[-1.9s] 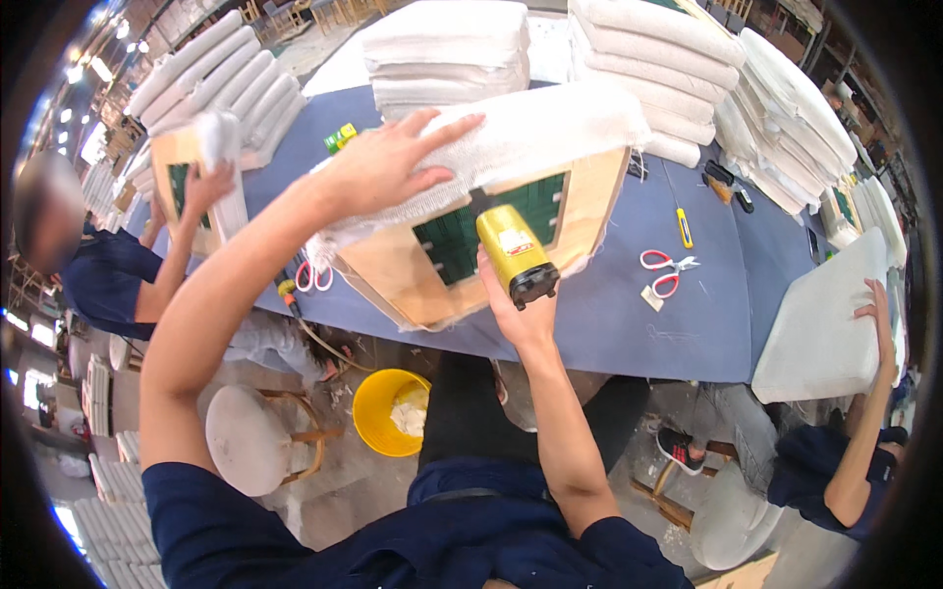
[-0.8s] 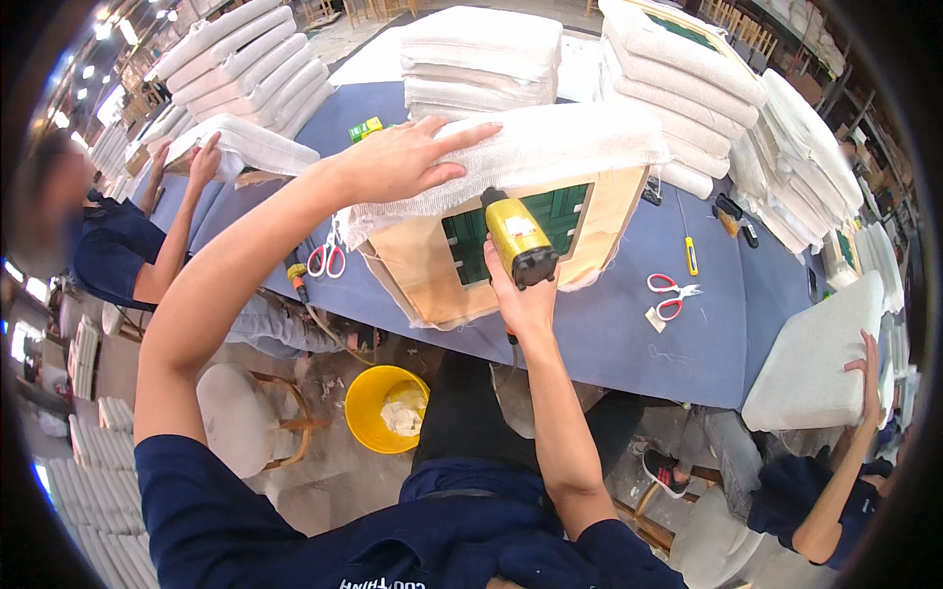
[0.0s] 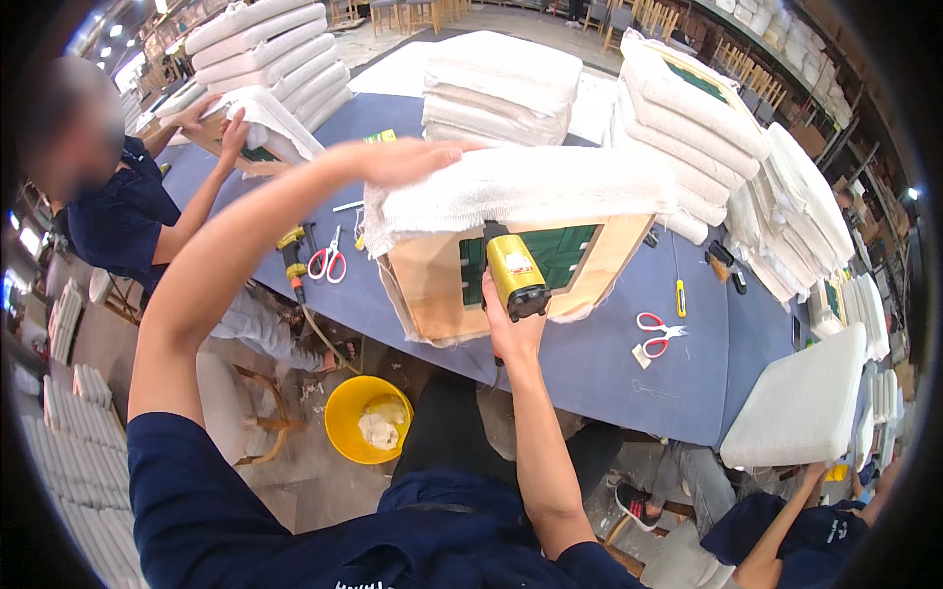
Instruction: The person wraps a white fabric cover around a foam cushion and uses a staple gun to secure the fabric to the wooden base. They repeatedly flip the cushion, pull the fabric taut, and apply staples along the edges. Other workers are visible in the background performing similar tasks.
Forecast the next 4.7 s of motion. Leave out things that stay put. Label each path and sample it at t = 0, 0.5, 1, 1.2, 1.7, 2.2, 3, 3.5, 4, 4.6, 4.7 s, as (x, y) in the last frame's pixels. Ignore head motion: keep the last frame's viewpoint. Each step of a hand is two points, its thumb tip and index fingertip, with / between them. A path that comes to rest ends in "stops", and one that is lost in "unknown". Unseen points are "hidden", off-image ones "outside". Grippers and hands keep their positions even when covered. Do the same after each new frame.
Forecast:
white fabric-covered seat cushion with wooden base: (513, 233) (510, 234) (512, 238) (513, 238) (507, 240) (510, 241) (568, 284) (559, 386) (595, 260) (530, 330) (521, 324)
yellow and black pneumatic staple gun: (513, 271) (516, 283) (489, 269) (497, 278) (483, 275) (459, 268) (688, 382) (689, 398) stops
left hand: (460, 149)/(483, 136) (459, 214)/(506, 166) (446, 220)/(504, 159) (451, 174)/(471, 147) (434, 214)/(476, 157) (410, 240)/(469, 144) (450, 322)/(463, 240) (474, 299)/(478, 293) (519, 311)/(516, 302) (454, 296)/(432, 285) (453, 289)/(417, 281)
right hand: (479, 278)/(493, 268) (480, 286)/(491, 277) (457, 286)/(475, 270) (465, 284)/(481, 274) (446, 284)/(467, 273) (426, 288)/(443, 277) (671, 393)/(692, 382) (572, 456)/(649, 419) (552, 386)/(619, 335) (576, 435)/(598, 411) (641, 429)/(663, 406)

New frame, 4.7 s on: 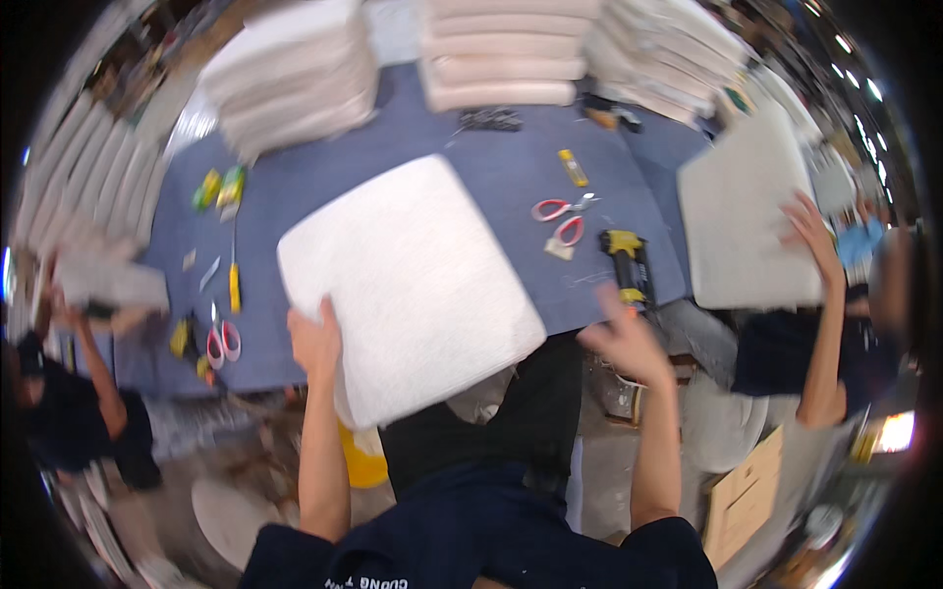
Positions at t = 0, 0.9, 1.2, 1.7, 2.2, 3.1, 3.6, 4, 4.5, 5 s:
white fabric-covered seat cushion with wooden base: (410, 287) (391, 292) (385, 290) (385, 290) (392, 289) (397, 282) (398, 286) (388, 286) (367, 252) (290, 136)
left hand: (324, 301)/(294, 314) (314, 295)/(304, 305) (307, 291)/(296, 301) (311, 244)/(293, 228) (287, 247)/(289, 231) (297, 251)/(284, 232) (330, 393)/(332, 381) (316, 375)/(308, 367) (280, 334)/(268, 305) (265, 112)/(257, 83)
right hand: (587, 328)/(599, 289) (541, 170)/(547, 151) (377, 255)/(382, 223) (461, 391)/(447, 355) (348, 284)/(354, 248) (479, 279)/(496, 250) (444, 343)/(444, 312) (484, 325)/(476, 305) (479, 255)/(478, 250) (491, 55)/(471, 62)

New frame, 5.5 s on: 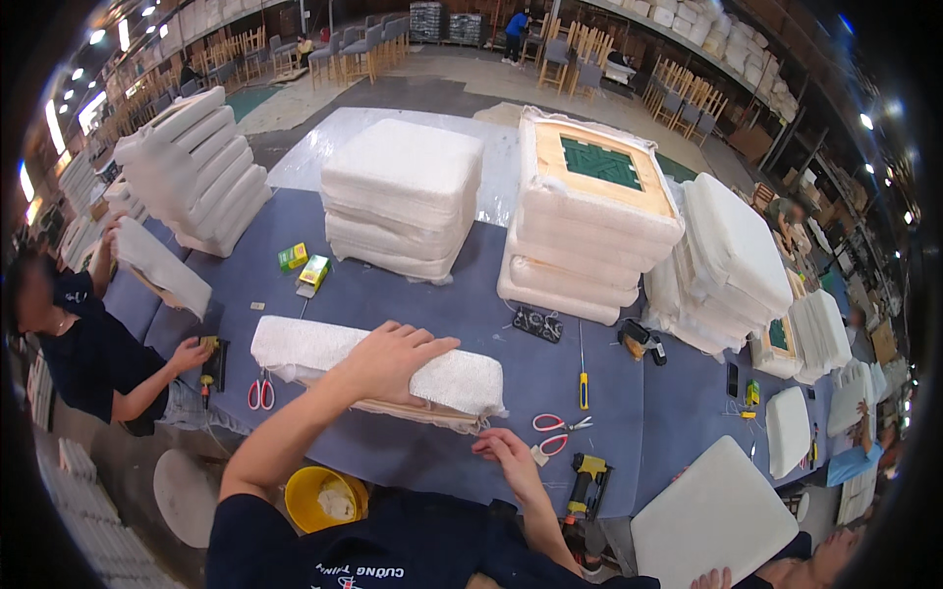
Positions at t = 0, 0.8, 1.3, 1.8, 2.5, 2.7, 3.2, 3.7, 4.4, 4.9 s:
white fabric-covered seat cushion with wooden base: (383, 375) (375, 395) (396, 383) (412, 388) (408, 368) (405, 369) (404, 389) (402, 393) (390, 341) (390, 344)
yellow and black pneumatic staple gun: (588, 483) (588, 483) (588, 483) (588, 483) (588, 483) (588, 483) (588, 483) (588, 483) (588, 483) (591, 455)
small beige card: (539, 455) (539, 455) (539, 455) (539, 455) (537, 454) (536, 454) (526, 372) (499, 363) (470, 432) (470, 432)
left hand: (421, 402)/(448, 343) (413, 411)/(441, 360) (447, 400)/(468, 339) (446, 403)/(488, 357) (484, 364)/(474, 312) (485, 367)/(474, 314) (489, 390)/(478, 333) (487, 394)/(481, 335) (469, 307)/(456, 266) (474, 310)/(483, 270)
right hand: (492, 440)/(482, 434) (467, 427)/(456, 420) (493, 404)/(471, 401) (500, 400)/(482, 399) (507, 435)/(513, 433) (532, 456)/(543, 449) (533, 365)/(534, 350) (504, 357)/(504, 342) (553, 439)/(574, 429) (581, 458)/(588, 455)

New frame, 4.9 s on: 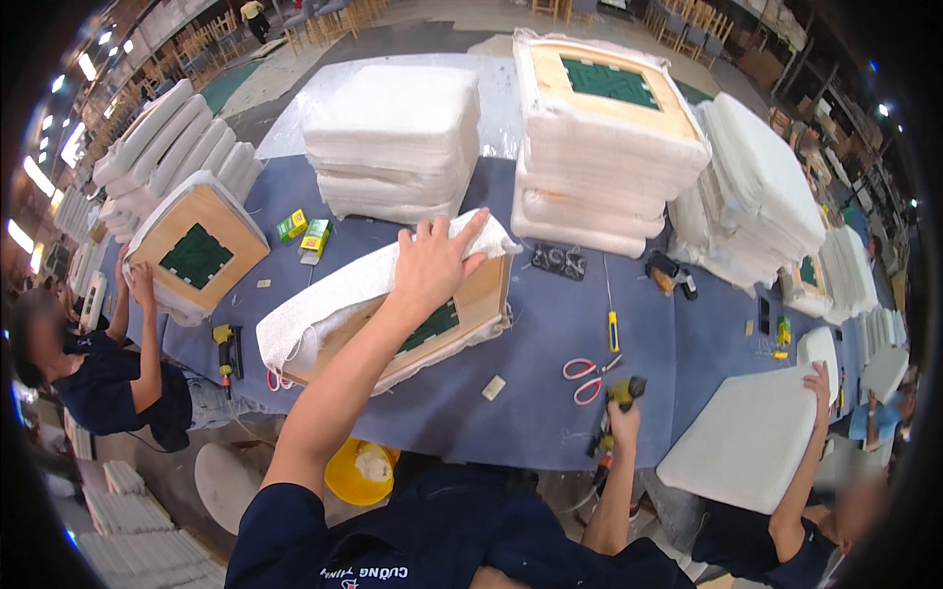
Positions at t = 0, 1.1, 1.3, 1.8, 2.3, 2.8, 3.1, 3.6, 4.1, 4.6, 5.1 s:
white fabric-covered seat cushion with wooden base: (390, 309) (395, 319) (390, 304) (381, 294) (376, 295) (377, 299) (377, 305) (383, 352) (412, 451) (402, 445) (397, 408)
yellow and black pneumatic staple gun: (622, 401) (461, 349) (436, 316) (452, 257) (417, 257) (416, 266) (450, 302) (473, 479) (461, 555) outside (459, 514)
left hand: (479, 257)/(483, 211) (428, 241)/(444, 224) (421, 239)/(440, 214) (417, 240)/(440, 208) (420, 249)/(444, 211) (419, 260)/(447, 216) (423, 266)/(451, 222) (465, 333)/(472, 282) (404, 468)/(390, 431) (381, 446)/(353, 391) (398, 346)/(415, 311)
right hand: (611, 404)/(619, 399) (445, 350)/(454, 329) (431, 334)/(441, 312) (459, 279)/(464, 271) (443, 282)/(448, 279) (445, 286)/(454, 283) (465, 313)/(478, 304) (488, 455)/(503, 449) (482, 453)/(498, 441) (464, 468)/(476, 454) (423, 427)/(436, 411)

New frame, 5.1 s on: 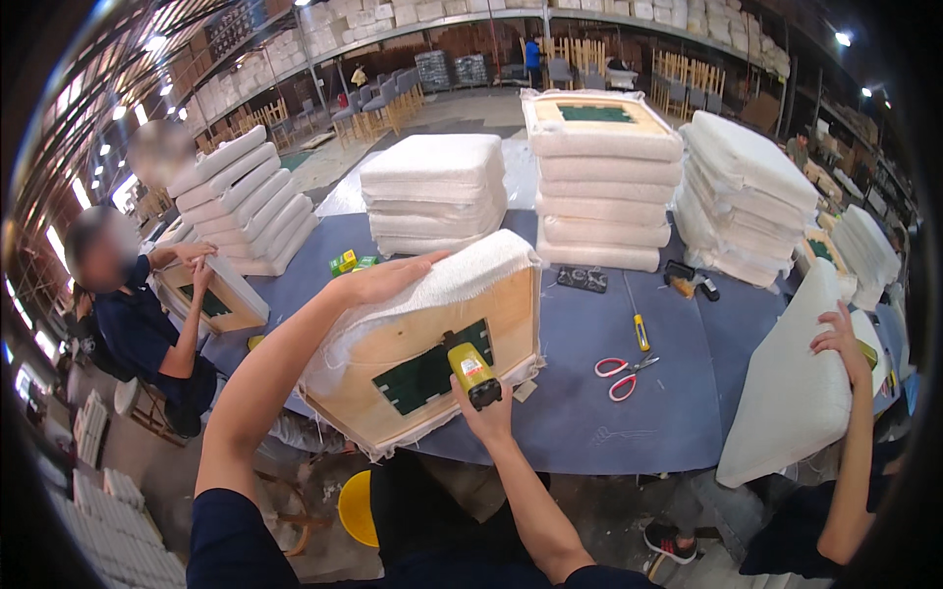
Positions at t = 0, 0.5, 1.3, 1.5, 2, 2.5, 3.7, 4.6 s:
white fabric-covered seat cushion with wooden base: (424, 346) (419, 329) (415, 344) (415, 342) (412, 339) (411, 349) (404, 330) (396, 348)
yellow and black pneumatic staple gun: (471, 371) (467, 359) (481, 328) (468, 365) (441, 383) (485, 338) (433, 350) (417, 352)
left hand: (431, 265)/(448, 254) (429, 282)/(450, 251) (438, 302)/(468, 259) (426, 300)/(447, 259) (410, 298)/(431, 267) (416, 313)/(445, 275) (378, 292)/(398, 260) (375, 317)/(397, 266)
right hand: (449, 384)/(464, 371) (444, 372)/(454, 357) (458, 341)/(465, 337) (444, 377)/(451, 369) (422, 395)/(433, 377) (461, 354)/(467, 350) (409, 365)/(420, 358) (393, 367)/(406, 357)

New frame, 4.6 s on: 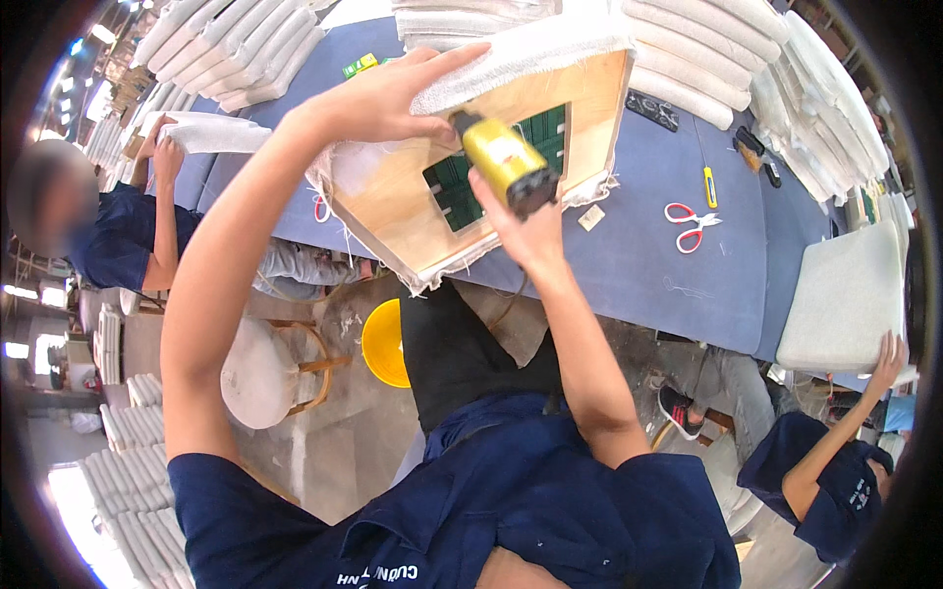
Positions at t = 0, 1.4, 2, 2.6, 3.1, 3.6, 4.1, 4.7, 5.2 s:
white fabric-covered seat cushion with wooden base: (474, 155) (475, 153) (563, 223) (547, 241) (489, 218) (519, 223) (499, 201) (468, 172) (491, 170)
yellow and black pneumatic staple gun: (504, 162) (502, 201) (633, 279) (631, 317) (601, 258) stops
silver strip of staples: hidden hidden (338, 136) (338, 136) (338, 136) (338, 136) (427, 61) outside (663, 289)
left hand: (444, 112)/(485, 46) (414, 137)/(452, 72) (524, 323)/(498, 218) (553, 358)/(525, 256) (532, 361)/(517, 205) (360, 155)/(352, 132) (368, 115)/(365, 110) (464, 45)/outside (489, 150)/(482, 91)
right hand: (468, 181)/(483, 167) (455, 229)/(479, 203) (638, 279)/(663, 273) (634, 288)/(641, 298) (705, 229)/(705, 194) (609, 178)/(610, 167) (586, 126)/(587, 124) (511, 4)/outside (655, 282)/(653, 295)

